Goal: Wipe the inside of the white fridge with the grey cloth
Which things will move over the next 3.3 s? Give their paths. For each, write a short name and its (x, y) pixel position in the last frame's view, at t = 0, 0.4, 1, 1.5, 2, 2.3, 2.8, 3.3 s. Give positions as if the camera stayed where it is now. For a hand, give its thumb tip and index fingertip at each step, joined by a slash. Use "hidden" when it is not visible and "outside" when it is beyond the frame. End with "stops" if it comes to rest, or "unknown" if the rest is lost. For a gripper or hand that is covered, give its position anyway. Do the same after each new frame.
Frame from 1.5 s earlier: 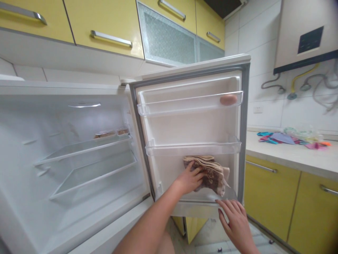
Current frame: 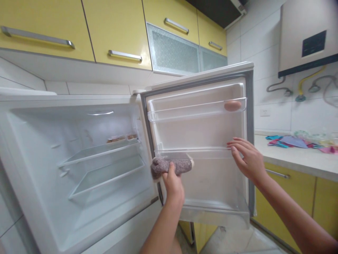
grey cloth: (172, 166) (178, 162) (169, 161) (221, 161) (192, 162) (167, 162) (199, 163) (210, 163)
left hand: (172, 160)/(167, 158) (173, 164)/(170, 157) (164, 154)/(167, 153) (215, 153)/(219, 157) (186, 155)/(188, 157) (161, 155)/(163, 157) (191, 155)/(194, 157) (174, 161)/(180, 168)
right hand: (232, 149)/(227, 149) (234, 149)/(227, 147) (233, 150)/(227, 149) (238, 148)/(226, 147) (238, 148)/(226, 147) (239, 148)/(230, 142) (203, 180)/(198, 178) (203, 167)/(210, 159)

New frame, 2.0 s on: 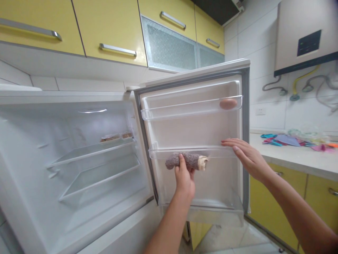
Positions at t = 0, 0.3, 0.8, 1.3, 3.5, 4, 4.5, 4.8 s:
grey cloth: (187, 162) (162, 162) (195, 164) (205, 163) (166, 145) (180, 144) (194, 144) (165, 145)
left hand: (181, 155)/(183, 157) (155, 155)/(157, 157) (186, 155)/(189, 158) (168, 161)/(174, 169) (156, 160)/(159, 150) (153, 162)/(158, 150) stops
right hand: (233, 148)/(222, 146) (235, 149)/(225, 142) (198, 181)/(193, 179) (198, 167)/(206, 159) (156, 147)/(162, 147) unknown

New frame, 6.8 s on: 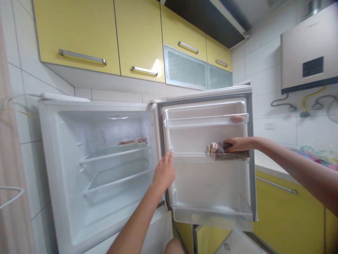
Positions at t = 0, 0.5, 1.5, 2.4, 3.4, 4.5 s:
grey cloth: (224, 151) (214, 150) (219, 150) (186, 141) (224, 143) (178, 142)
right hand: (227, 151)/(225, 150) (216, 153)/(213, 150) (223, 153)/(216, 150) (183, 148)/(179, 148) (233, 148)/(228, 144) (180, 136)/(178, 139)

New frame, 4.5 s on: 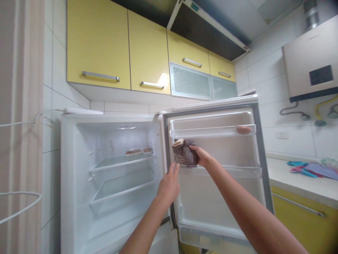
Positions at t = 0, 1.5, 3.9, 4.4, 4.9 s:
grey cloth: (185, 152) (173, 151) hidden (229, 136) (249, 139)
left hand: (174, 182)/(179, 164) (164, 146)/(166, 146) unknown
right hand: (187, 147)/(185, 149) (202, 136)/(195, 131) (252, 133)/(247, 123) (261, 125)/(249, 120) (262, 122)/(249, 122)

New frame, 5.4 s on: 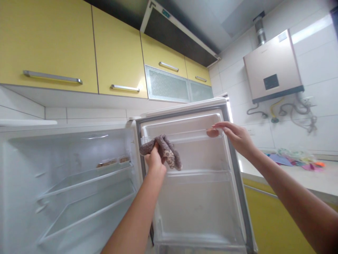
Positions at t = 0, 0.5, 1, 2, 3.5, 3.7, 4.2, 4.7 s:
grey cloth: (162, 150) (162, 149) (214, 141) (159, 126) (198, 127) (176, 133) (166, 136) (194, 134)
left hand: (158, 143)/(157, 146) (156, 142)/(157, 145) (208, 134)/(211, 137) (154, 132)/(164, 127) (191, 132)/(198, 130) (169, 136)/(175, 134) (164, 141)/(169, 139) (193, 136)/(196, 134)
right hand: (223, 129)/(215, 128) (221, 132)/(213, 129) (222, 131)/(216, 128) (219, 133)/(214, 128) (219, 136)/(211, 128) stops

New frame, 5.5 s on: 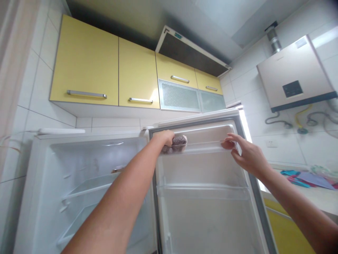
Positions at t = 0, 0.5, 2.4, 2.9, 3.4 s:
grey cloth: (175, 143) (197, 137) hidden outside outside
white fridge door: (201, 186) (201, 186) (223, 184) stops
left hand: (169, 147)/(173, 145) (191, 139)/(191, 136) unknown
right hand: (234, 149)/(227, 135) (234, 150)/(228, 135) (146, 242)/(141, 224) (123, 252)/outside outside

